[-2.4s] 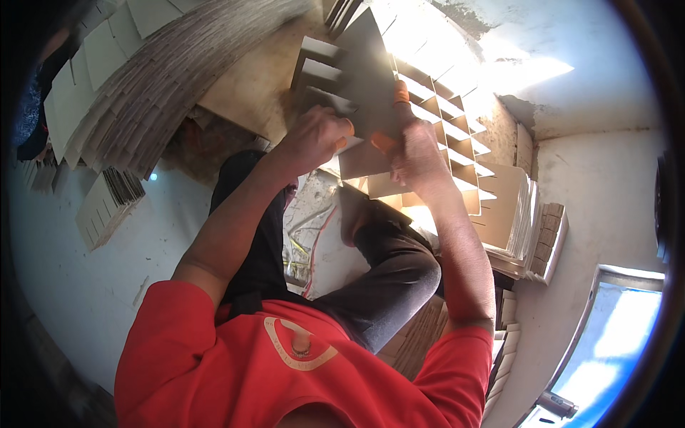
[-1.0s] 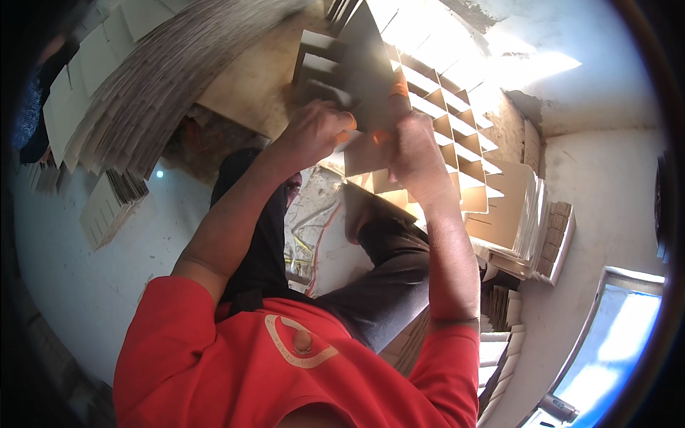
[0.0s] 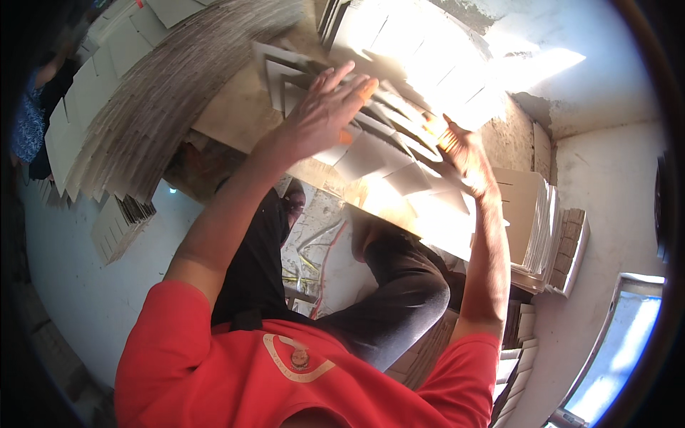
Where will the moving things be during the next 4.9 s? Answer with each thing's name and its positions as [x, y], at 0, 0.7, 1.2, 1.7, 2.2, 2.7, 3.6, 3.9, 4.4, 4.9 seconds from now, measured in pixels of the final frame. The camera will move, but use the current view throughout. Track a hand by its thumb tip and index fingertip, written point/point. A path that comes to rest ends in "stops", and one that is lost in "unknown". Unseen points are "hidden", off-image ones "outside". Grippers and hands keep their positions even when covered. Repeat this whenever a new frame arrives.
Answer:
cardboard divider grid: [380, 144] [184, 26] [127, 49] [126, 47] [133, 28] stops
short slotted cardboard sheet: [516, 214] [516, 214] [516, 214] [516, 214] [509, 212] [576, 190] [542, 137] [540, 135] [537, 135] [533, 134]
long slotted cardboard strip: hidden hidden hidden hidden hidden [422, 67] [425, 69] [417, 74] [414, 71] [409, 80]
left hand: [349, 124]/[373, 83] [259, 62]/[274, 38] [167, 49]/[155, 23] [193, 16]/outside [221, 28]/outside [384, 84]/[386, 66] [459, 75]/[461, 74] [456, 83]/[455, 81] [450, 79]/[461, 79] [448, 102]/[447, 104]
right hand: [426, 131]/[434, 124] [489, 201]/[515, 180] [478, 244]/[486, 236] [514, 236]/[524, 228] [517, 231]/[532, 231] [563, 218]/[565, 229] [530, 165]/[547, 162] [534, 160]/[554, 159] [544, 172]/[551, 155] [524, 158]/[551, 152]

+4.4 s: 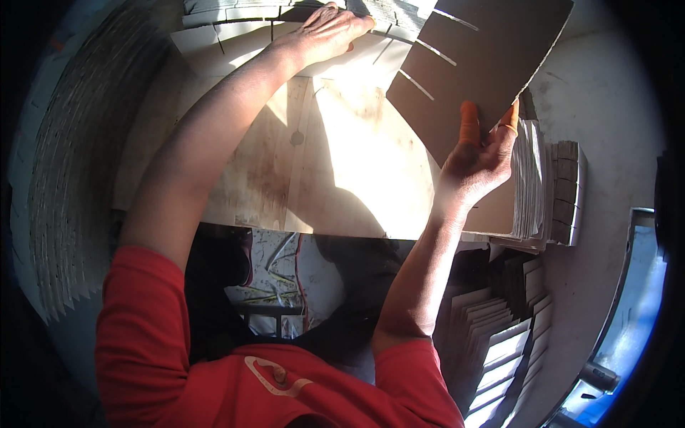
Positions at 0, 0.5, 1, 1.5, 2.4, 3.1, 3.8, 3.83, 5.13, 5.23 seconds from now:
short slotted cardboard sheet: [476, 73] [467, 74] [462, 81] [442, 80] [457, 55] [446, 68] [434, 70] [437, 67] [434, 70] [436, 73]
long slotted cardboard strip: [291, 48] [284, 64] [282, 72] [301, 90] [329, 142] [323, 158] [322, 145] [323, 145] [325, 157] [324, 157]
long slotted cardboard strip: hidden hidden hidden hidden [293, 41] [293, 60] [326, 93] [327, 99] [326, 118] [330, 122]
long slotted cardboard strip: hidden hidden hidden hidden hidden hidden [315, 56] [315, 56] [287, 45] [286, 60]
left hand: [344, 37]/[360, 30] [348, 67]/[348, 69] [349, 72]/[350, 73] [391, 123]/[385, 116] [353, 27]/[357, 24] [370, 57]/[369, 56] [387, 49]/[378, 20] [376, 38]/[376, 10] [376, 55]/[387, 50] [383, 68]/[394, 61]
right hand: [507, 124]/[512, 95] [469, 111]/[509, 91] [470, 116]/[507, 90] [451, 113]/[468, 89] [450, 121]/[479, 95] [449, 119]/[478, 90] [429, 124]/[452, 97] [429, 123]/[451, 97] [430, 130]/[447, 99] [428, 131]/[443, 102]

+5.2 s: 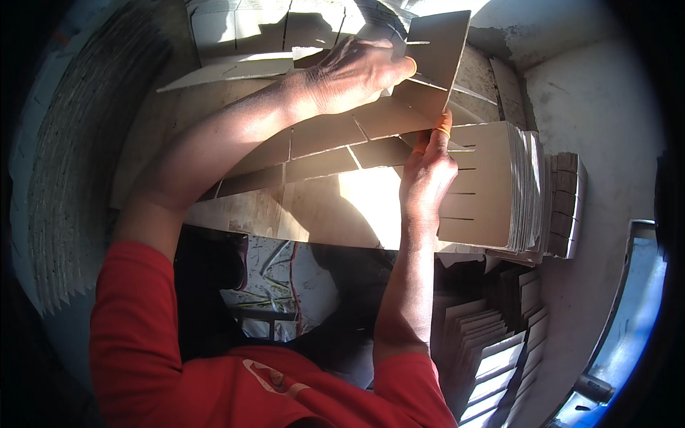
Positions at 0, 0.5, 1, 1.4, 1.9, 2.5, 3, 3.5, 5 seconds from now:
short slotted cardboard sheet: [432, 83] [429, 80] [427, 79] [420, 85] [424, 106] [415, 137] [411, 139] [415, 154] [415, 235]
long slotted cardboard strip: [319, 166] [319, 167] [317, 170] [315, 172] [314, 188] [312, 217] [309, 228] [314, 221] [307, 230]
long slotted cardboard strip: [326, 131] [322, 133] [321, 131] [318, 133] [311, 156] [311, 185] [307, 193] [308, 185] [288, 185]
long slotted cardboard strip: [284, 67] [329, 95] [326, 94] [323, 101] [316, 121] [317, 151] [312, 157] [309, 152] [250, 159]
long slotted cardboard strip: hidden [312, 52] [298, 46] [296, 52] [291, 55] [280, 92] [270, 83] [309, 79] [274, 116]
short slotted cardboard sheet: [476, 184] [476, 184] [476, 184] [476, 184] [476, 184] [476, 184] [476, 184] [476, 184] [521, 150]
left hand: [381, 78]/[391, 70] [351, 28]/[362, 3] [349, 25]/[355, 19] [359, 29]/[360, 27] [363, 44]/[362, 41] [347, 80]/[349, 75] [357, 78]/[342, 82] [338, 119]/[329, 90] [279, 236]/[283, 213]
right hand: [425, 142]/[441, 112] [426, 141]/[445, 111] [424, 140]/[446, 108] [422, 143]/[441, 111] [433, 159]/[446, 128] [434, 181]/[436, 162] [431, 189]/[433, 157] [435, 177]/[435, 172] [562, 207]/[582, 178]

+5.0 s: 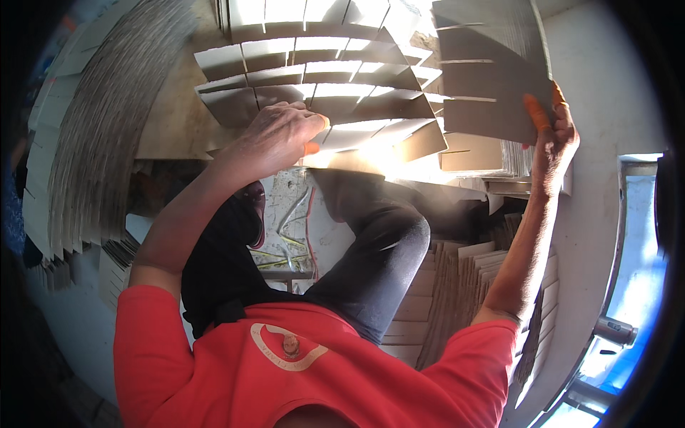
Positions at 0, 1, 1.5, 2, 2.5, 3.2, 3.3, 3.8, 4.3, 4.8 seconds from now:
long slotted cardboard strip: [337, 137] [309, 136] [309, 136] [309, 136] [309, 136] [324, 135] [326, 135] [330, 138] [334, 144] [340, 141]
long slotted cardboard strip: [321, 102] [322, 105] [297, 106] stops
long slotted cardboard strip: [312, 50] [312, 50] [286, 49] [285, 52] [288, 54] [298, 48] stops
short slotted cardboard sheet: [492, 70] [413, 75] [412, 69] [400, 74] [380, 73] [374, 71] [369, 74] [377, 78] [377, 105] [382, 99]
short slotted cardboard sheet: [471, 152] [471, 152] [471, 152] [471, 152] [471, 152] [471, 152] [471, 152] [471, 152] [471, 152] [476, 123]
left hand: [313, 146]/[316, 125] [309, 94]/[309, 94] [321, 47]/[313, 35] [319, 36]/[311, 41] [316, 34]/[312, 39] [341, 124]/[340, 121] [342, 124]/[340, 121] [343, 125]/[339, 124] [342, 125]/[345, 121] [300, 140]/[303, 104]
right hand: [531, 100]/[542, 81] [453, 92]/[466, 62] [454, 92]/[465, 61] [434, 102]/[439, 66] [414, 109]/[410, 60] [414, 106]/[406, 56] [405, 116]/[401, 65] [412, 120]/[407, 81] [401, 145]/[400, 112] [490, 148]/[505, 140]

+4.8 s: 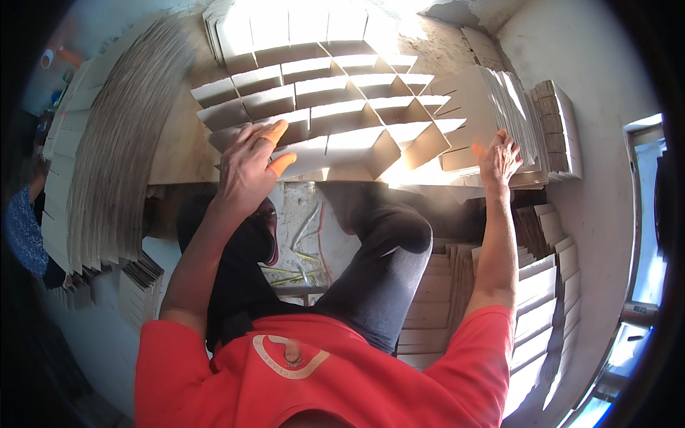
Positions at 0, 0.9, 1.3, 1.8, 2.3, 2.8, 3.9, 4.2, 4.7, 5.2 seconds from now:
long slotted cardboard strip: [326, 152] [316, 154] [312, 157] [313, 156] [309, 155] [307, 154] [326, 153] [313, 154] [289, 160] [290, 160]
short slotted cardboard sheet: [469, 118] [389, 60] [336, 68] [327, 78] [315, 73] [306, 89] [312, 115] [312, 115] hidden hidden
short slotted cardboard sheet: hidden [430, 155] [430, 155] [430, 155] [430, 155] [430, 155] [473, 115] [468, 38] [231, 108] [226, 103]
left hand: [289, 155]/[286, 121] [297, 156]/[294, 139] [297, 153]/[299, 143] [298, 149]/[299, 141] [299, 144]/[300, 137] [300, 143]/[300, 134] [261, 159]/[254, 132] [255, 160]/[247, 134] [254, 158]/[253, 144] [256, 156]/[255, 145]
right hand: [489, 141]/[503, 131] [456, 84]/[472, 44] [403, 92]/[404, 41] [397, 95]/[384, 44] [363, 92]/[369, 47] [344, 125]/[328, 76] [498, 134]/[510, 134] [504, 82]/[522, 64] [337, 83]/[330, 30] [323, 80]/[327, 32]

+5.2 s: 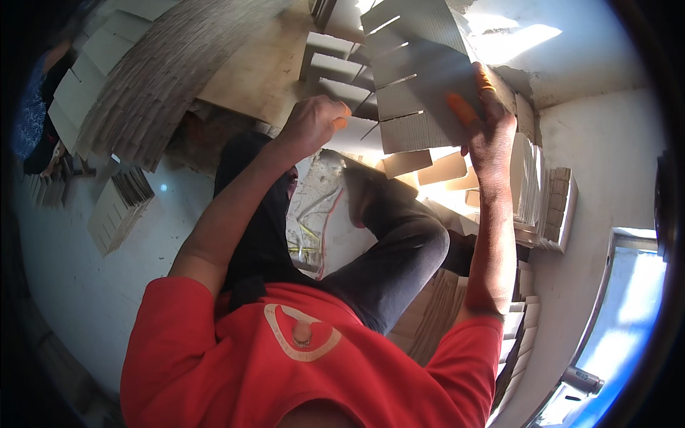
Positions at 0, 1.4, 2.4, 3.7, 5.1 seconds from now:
long slotted cardboard strip: [366, 139] [382, 147] hidden hidden hidden
long slotted cardboard strip: [351, 98] [385, 113] hidden hidden hidden
long slotted cardboard strip: [346, 73] [386, 87] hidden hidden hidden
long slotted cardboard strip: [342, 49] [388, 68] hidden hidden hidden
short slotted cardboard sheet: [420, 77] [361, 103] hidden hidden hidden
cardboard divider grid: hidden [397, 111] [363, 39] outside outside
short slotted cardboard sheet: [498, 182] [498, 182] [498, 182] [495, 171] [502, 87]
long slotted cardboard strip: hidden [401, 12] [401, 12] [401, 12] [439, 50]
left hand: [342, 122]/[346, 112] [352, 104]/[376, 56] [354, 60]/[361, 48] [378, 136]/[384, 122] [432, 61]/[433, 58]
right hand: [454, 98]/[472, 66] [420, 106]/[434, 97] [459, 132]/[485, 109] [512, 194]/[523, 196] [502, 116]/[516, 111]

